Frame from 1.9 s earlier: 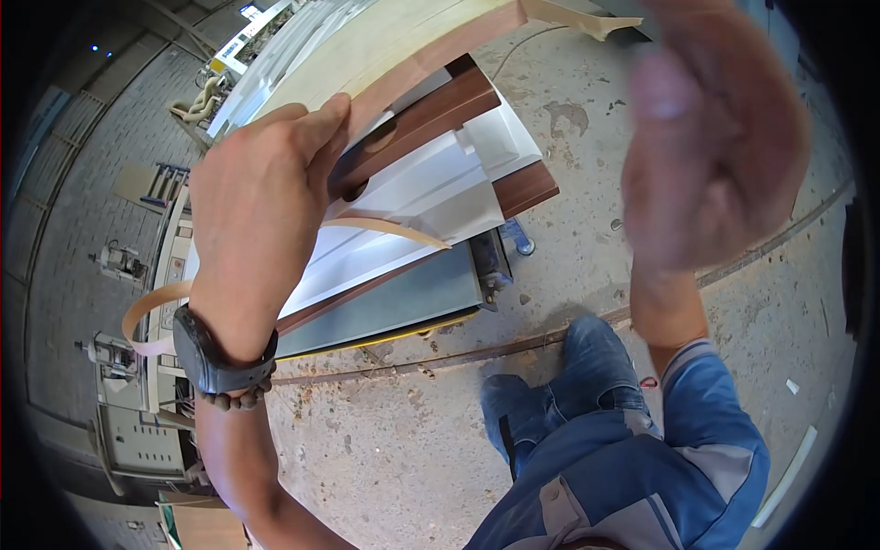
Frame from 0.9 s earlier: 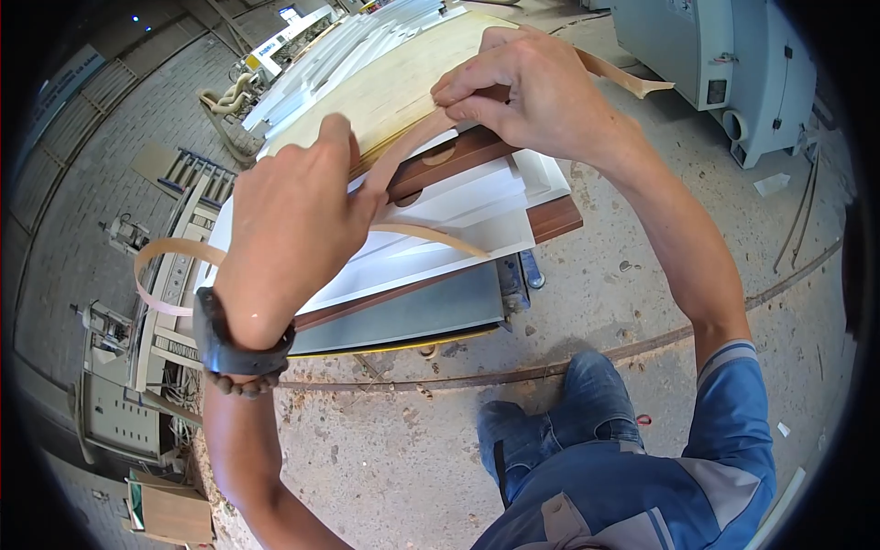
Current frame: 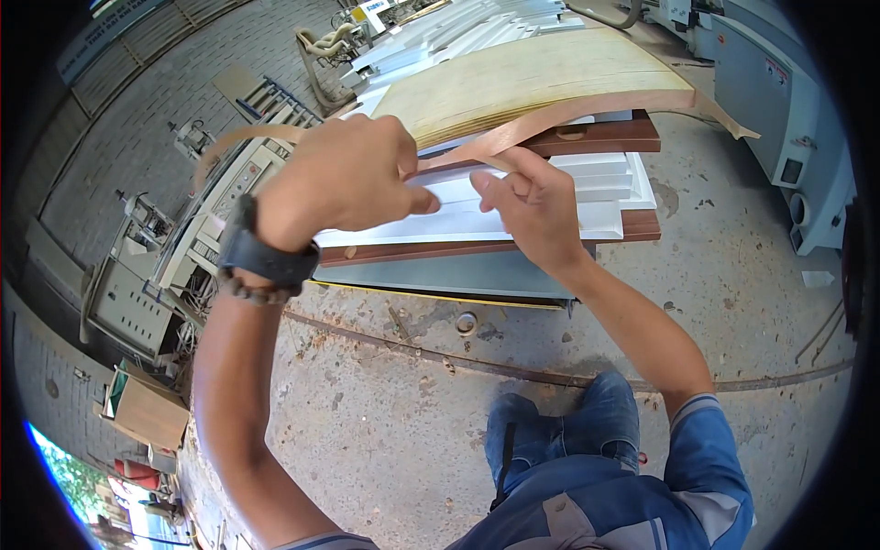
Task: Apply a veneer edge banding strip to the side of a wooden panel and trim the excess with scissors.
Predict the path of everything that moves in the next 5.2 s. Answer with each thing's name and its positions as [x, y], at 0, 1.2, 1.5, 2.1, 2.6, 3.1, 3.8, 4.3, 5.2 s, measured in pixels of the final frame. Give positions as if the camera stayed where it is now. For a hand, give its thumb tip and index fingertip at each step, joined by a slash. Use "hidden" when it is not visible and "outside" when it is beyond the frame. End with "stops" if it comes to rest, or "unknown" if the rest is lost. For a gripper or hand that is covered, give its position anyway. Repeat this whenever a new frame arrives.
veneer edge banding strip: [447, 158] [425, 234] [451, 205] [435, 215] [422, 153] [408, 154] [410, 145] [401, 145] [362, 164]
left hand: [428, 200]/[401, 177] [198, 285]/[210, 288] [224, 333]/[238, 327] [366, 230]/[362, 227] [356, 195]/[354, 194] [359, 180]/[354, 176] [359, 169]/[355, 153] [360, 161]/[356, 149] [333, 178]/[330, 162]
right hand: [476, 184]/[476, 167] [471, 175]/[449, 179] [416, 217]/[395, 215] [418, 213]/[379, 210] [456, 231]/[446, 202] [560, 122]/[545, 103] [569, 116]/[547, 99] [580, 116]/[553, 89] [437, 129]/[432, 117]

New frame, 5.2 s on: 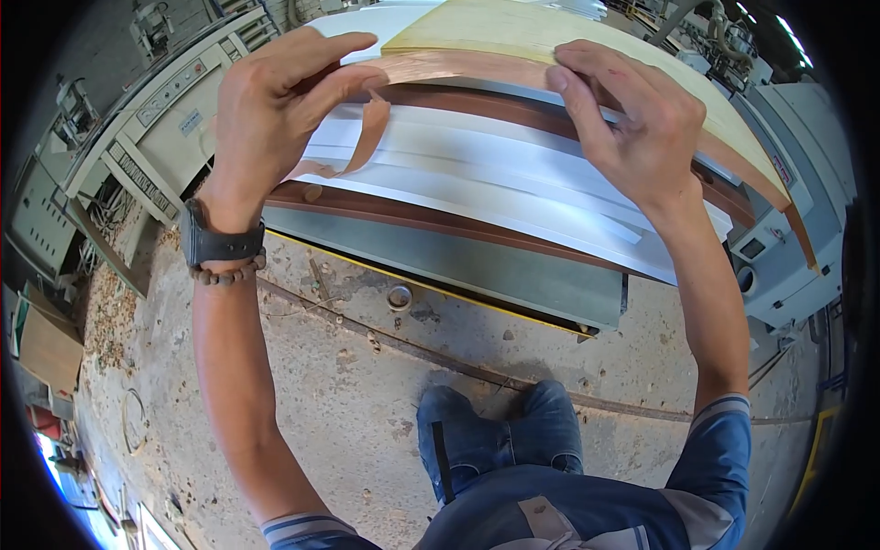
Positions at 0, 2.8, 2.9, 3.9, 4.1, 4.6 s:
veneer edge banding strip: [426, 65] [433, 63] [436, 64] [476, 73] [510, 81] [549, 112]
left hand: [363, 69]/[365, 44] [400, 60]/[384, 47] [397, 61]/[385, 49] [365, 66]/[374, 50] [365, 71]/[373, 55] [352, 98]/[368, 68]
right hand: [567, 76]/[570, 58] [466, 53]/[485, 62] [493, 59]/[514, 72] [618, 103]/[636, 101] [693, 147]/[699, 139] [735, 204]/[738, 178]

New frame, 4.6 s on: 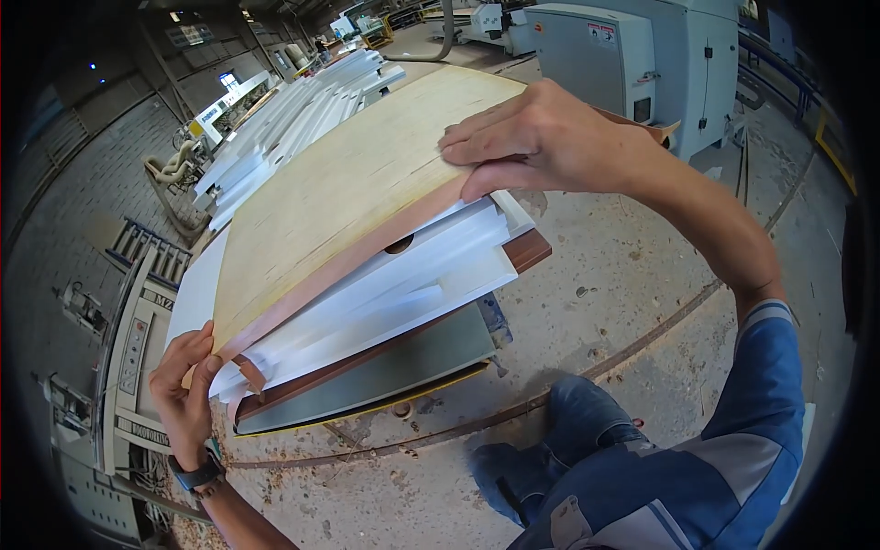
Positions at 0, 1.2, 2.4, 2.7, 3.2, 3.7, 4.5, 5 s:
plywood panel: [357, 179] [307, 176] [376, 128] [366, 124] [419, 218] [384, 225] [398, 194] [399, 191]
veneer edge banding strip: [275, 313] [259, 312] [291, 287] [270, 307] [618, 409] [620, 347] [592, 313] [566, 307]
left hand: [216, 361]/[210, 338] [248, 364]/[223, 315] [254, 445]/[221, 431] [248, 505]/[208, 469] [341, 523]/[302, 518] outside [478, 293]/[495, 227] [485, 278]/[483, 227]
right hand: [472, 193]/[462, 163] [510, 42]/[470, 36] [468, 60]/[476, 64] [468, 36]/[474, 39] [426, 51]/[420, 64] [428, 78]/[432, 83] [598, 188]/[554, 174] [600, 199]/[567, 177]

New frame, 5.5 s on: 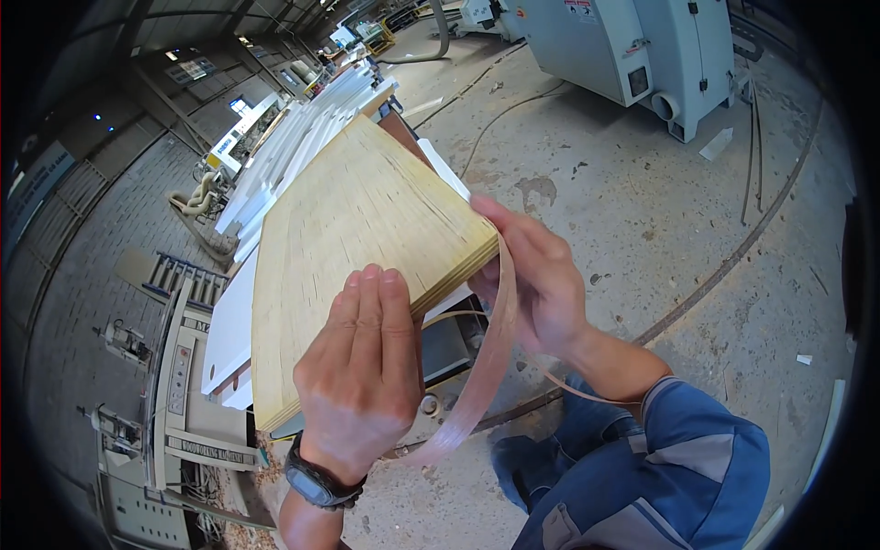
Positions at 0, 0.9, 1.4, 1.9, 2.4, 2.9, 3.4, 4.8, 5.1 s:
veneer edge banding strip: [495, 337] [470, 338] [447, 336] [417, 310] [415, 289] [433, 296] [409, 283] [390, 303] [390, 311]
left hand: [404, 320]/[388, 276] [398, 317]/[390, 273] [385, 384]/[385, 342] [331, 413]/[327, 401] [323, 378]/[305, 345] [333, 403]/[317, 376] [317, 382]/[307, 368] [315, 369]/[312, 361] [326, 382]/[304, 365]
right hand: [515, 234]/[471, 196] [510, 240]/[487, 222] [501, 231]/[497, 203] [501, 234]/[471, 231] [502, 219]/[469, 221] [509, 208]/[477, 211] [500, 210]/[471, 213] [415, 286]/[411, 269] [396, 308]/[380, 291]

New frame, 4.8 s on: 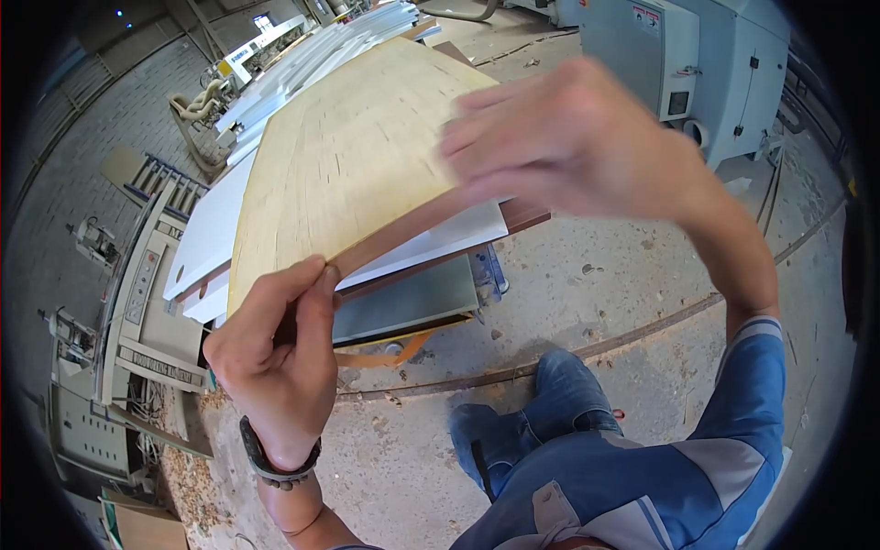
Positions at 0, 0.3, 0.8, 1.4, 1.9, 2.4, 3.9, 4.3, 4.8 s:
veneer edge banding strip: [399, 231] [395, 241] [341, 273] [352, 254] [356, 246] [301, 225] [368, 343] stops
left hand: [320, 277]/[318, 266] [328, 298]/[308, 270] [243, 357]/[235, 352] [238, 333]/[230, 330] [240, 335]/[224, 315] [224, 311]/[219, 300] [203, 303]/[183, 266] [189, 321]/[168, 287] [415, 257]/[361, 184]
right hand: [473, 200]/[474, 180] [442, 221]/[430, 196] [341, 274]/[293, 267] [344, 259]/[314, 264] [357, 252]/[315, 260] [261, 291]/[240, 280] [646, 333]/[643, 335] [600, 439]/[612, 417] [604, 424]/[604, 423]

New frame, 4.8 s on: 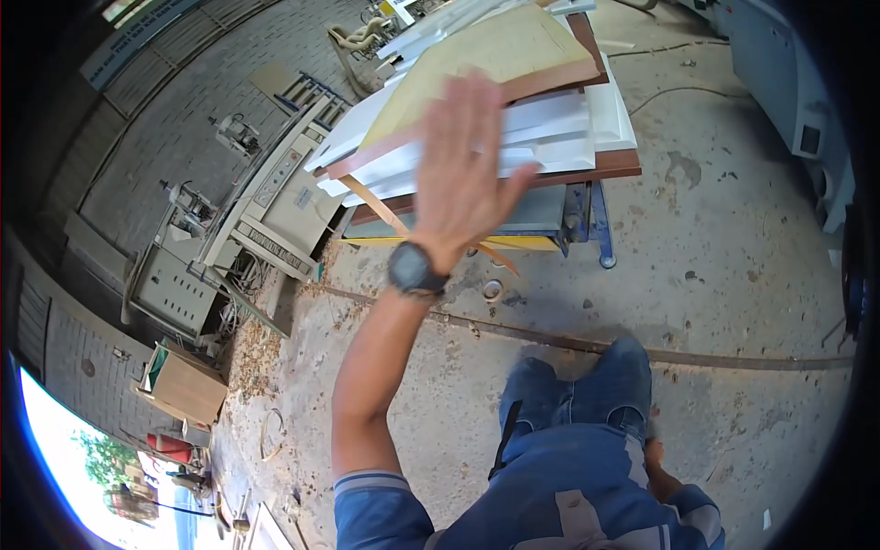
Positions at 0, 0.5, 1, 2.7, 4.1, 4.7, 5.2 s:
plywood panel: [481, 58] [494, 41] [243, 43] [196, 261] [477, 312] [504, 348] [569, 368]
veneer edge banding strip: [360, 190] [359, 157] [318, 170] [448, 239] [650, 309] stops
red-handled scissors: [669, 418] [690, 383] [612, 326] [410, 335] [572, 335] [562, 363] [611, 369]
left hand: [512, 152]/[476, 82] [498, 90]/[504, 54] [162, 104]/[147, 102] [228, 368]/[225, 345] [387, 315]/[415, 287] [442, 217]/[483, 181] [591, 224]/[615, 238]
right hand: [643, 445]/[643, 445] [676, 390]/[677, 389] [602, 356]/[593, 346] [392, 357]/[396, 358] [579, 323]/[560, 284] [570, 316]/[533, 308] [621, 342]/[603, 339]

